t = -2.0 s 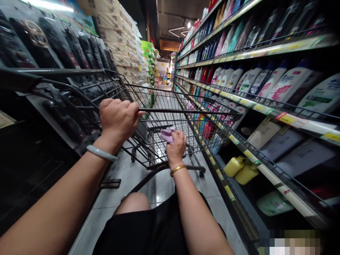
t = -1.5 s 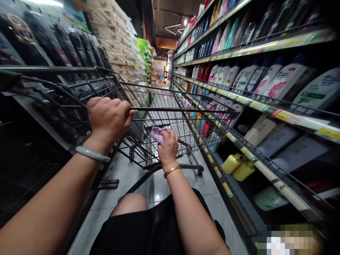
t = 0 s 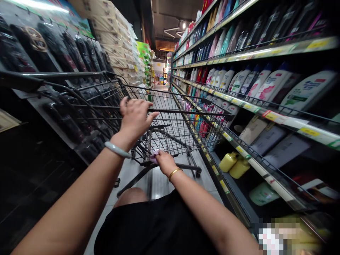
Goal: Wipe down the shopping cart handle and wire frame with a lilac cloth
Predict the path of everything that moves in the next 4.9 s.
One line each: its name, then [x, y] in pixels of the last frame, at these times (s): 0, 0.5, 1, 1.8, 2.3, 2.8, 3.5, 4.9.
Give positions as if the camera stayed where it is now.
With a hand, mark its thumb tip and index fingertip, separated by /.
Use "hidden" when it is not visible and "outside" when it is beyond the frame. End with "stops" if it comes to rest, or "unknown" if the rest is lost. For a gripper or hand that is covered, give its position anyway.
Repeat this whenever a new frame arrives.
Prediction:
lilac cloth: [155, 157] [161, 154] [163, 142] [164, 136] [167, 133] [170, 134] [170, 111] [166, 112]
black wire shopping cart: [150, 125] [151, 124] [152, 125] [156, 121] [154, 119] [154, 119] [151, 116] [146, 118]
left hand: [156, 112]/[153, 108] [166, 111]/[161, 113] [165, 109]/[159, 111] [158, 104]/[152, 107] [150, 102]/[145, 108] [150, 116]/[144, 106] [157, 130]/[151, 119] [159, 127]/[157, 114]
right hand: [157, 158]/[156, 159] [161, 152]/[159, 151] [165, 146]/[163, 142] [170, 137]/[164, 134] [171, 137]/[167, 134] [174, 138]/[174, 129] [170, 109]/[172, 105] [167, 117]/[169, 110]

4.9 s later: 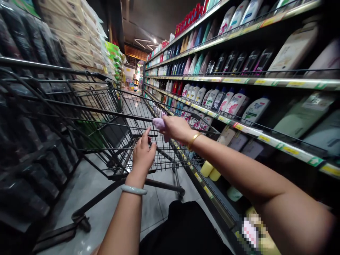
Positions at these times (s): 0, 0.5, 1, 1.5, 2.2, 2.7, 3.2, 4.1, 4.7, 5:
lilac cloth: [160, 125] [176, 130] [170, 132] [169, 138] [177, 133] [179, 152] [180, 158] [188, 175] [191, 164] [194, 173]
black wire shopping cart: [135, 133] [141, 135] [144, 137] [142, 138] [149, 133] [148, 131] [147, 129] [155, 132] [161, 130] [160, 131]
left hand: [153, 142]/[149, 127] [155, 144]/[149, 129] [152, 144]/[145, 128] [151, 144]/[142, 128] [164, 154]/[167, 148] unknown
right hand: [162, 131]/[163, 123] [177, 138]/[175, 126] [172, 138]/[170, 125] [177, 140]/[169, 132] [178, 150]/[174, 148] [178, 161]/[177, 159] [180, 167]/[179, 165] [186, 180]/[187, 180] [193, 168]/[190, 165] [191, 179]/[190, 176]

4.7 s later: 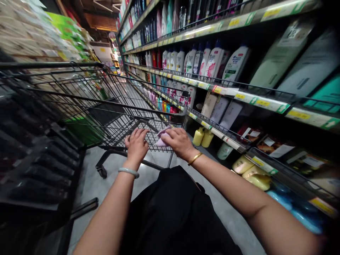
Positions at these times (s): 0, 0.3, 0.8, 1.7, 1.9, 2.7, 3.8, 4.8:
lilac cloth: [163, 139] [164, 147] [160, 145] [166, 128] [162, 135] [159, 146] [154, 154] [163, 145]
black wire shopping cart: [127, 113] [127, 115] [124, 118] [121, 123] [118, 122] [113, 135] [130, 128] [130, 128]
left hand: [145, 141]/[149, 131] [138, 144]/[142, 135] [127, 151]/[132, 141] [140, 144]/[141, 131] [142, 143]/[145, 146] [139, 145]/[137, 156] [141, 142]/[138, 145] [148, 136]/[137, 154]
right hand: [165, 142]/[162, 140] [161, 152]/[161, 150] [161, 147]/[156, 145] [160, 138]/[156, 127] [158, 143]/[156, 133] [156, 152]/[163, 141] [154, 158]/[149, 152] [162, 152]/[160, 144]

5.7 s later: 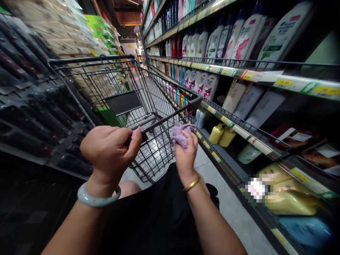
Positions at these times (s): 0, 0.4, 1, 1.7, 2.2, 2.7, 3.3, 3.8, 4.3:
lilac cloth: [181, 134] [168, 139] [138, 160] [171, 142] [172, 143] [171, 143] [161, 146] [173, 138] [174, 134]
black wire shopping cart: [138, 115] [143, 113] [145, 113] [145, 113] [142, 113] [140, 114] [138, 111] stops
left hand: [138, 130]/[129, 146] [136, 124]/[126, 142] [131, 119]/[121, 140] [126, 118]/[114, 140] [122, 118]/[109, 141] [112, 119]/[99, 142] [110, 122]/[101, 142] [162, 112]/[146, 120] [154, 115]/[136, 125]
right hand: [177, 142]/[177, 132] [163, 151]/[160, 139] [150, 161]/[143, 154] [170, 151]/[165, 144] [170, 151]/[167, 145] [171, 151]/[169, 144] [168, 150]/[163, 144] [173, 144]/[170, 137] [176, 139]/[175, 131]

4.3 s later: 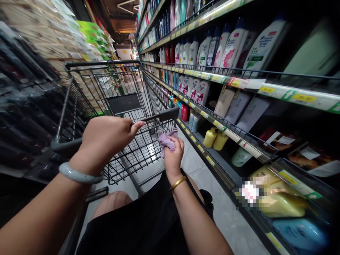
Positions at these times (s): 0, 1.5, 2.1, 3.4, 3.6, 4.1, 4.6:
lilac cloth: [167, 140] [172, 131] [159, 135] [166, 135] [166, 136] [163, 141] [153, 141]
black wire shopping cart: [126, 117] [117, 124] [120, 123] [121, 120] [122, 117] [124, 118] [120, 118]
left hand: [144, 123]/[126, 133] [136, 135]/[113, 144] [135, 130]/[117, 139] [154, 115]/[148, 105] [171, 115]/[159, 109] [156, 115]/[147, 118] [138, 119]/[131, 118]
right hand: [168, 145]/[167, 138] [171, 138]/[169, 130] [164, 140]/[159, 134] [165, 141]/[164, 132] [167, 140]/[165, 134] [164, 147]/[161, 140] [152, 143]/[153, 137]

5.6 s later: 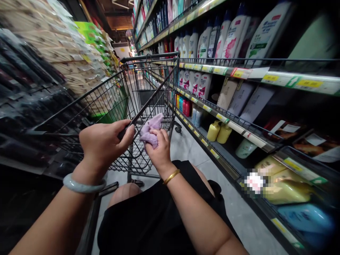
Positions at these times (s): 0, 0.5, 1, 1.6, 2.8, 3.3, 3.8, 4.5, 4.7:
lilac cloth: [151, 131] [160, 136] [159, 128] [151, 131] [153, 135] [149, 132] [118, 114] [129, 102] [120, 113]
black wire shopping cart: [132, 117] [135, 118] [137, 118] [138, 118] [136, 121] [135, 122] [134, 118] [124, 123] [123, 123]
left hand: [132, 125]/[126, 122] [130, 128]/[126, 124] [128, 134]/[125, 129] [125, 140]/[125, 136] [116, 132]/[106, 143] [110, 135]/[101, 146] [99, 138]/[93, 148] [92, 137]/[90, 144] [101, 123]/[102, 128]
right hand: [150, 142]/[150, 132] [158, 139]/[156, 132] [157, 134]/[157, 126] [152, 133]/[150, 123] [153, 139]/[151, 131] [146, 135]/[147, 126] [124, 126]/[118, 115] [134, 114]/[126, 105] [127, 123]/[119, 114]

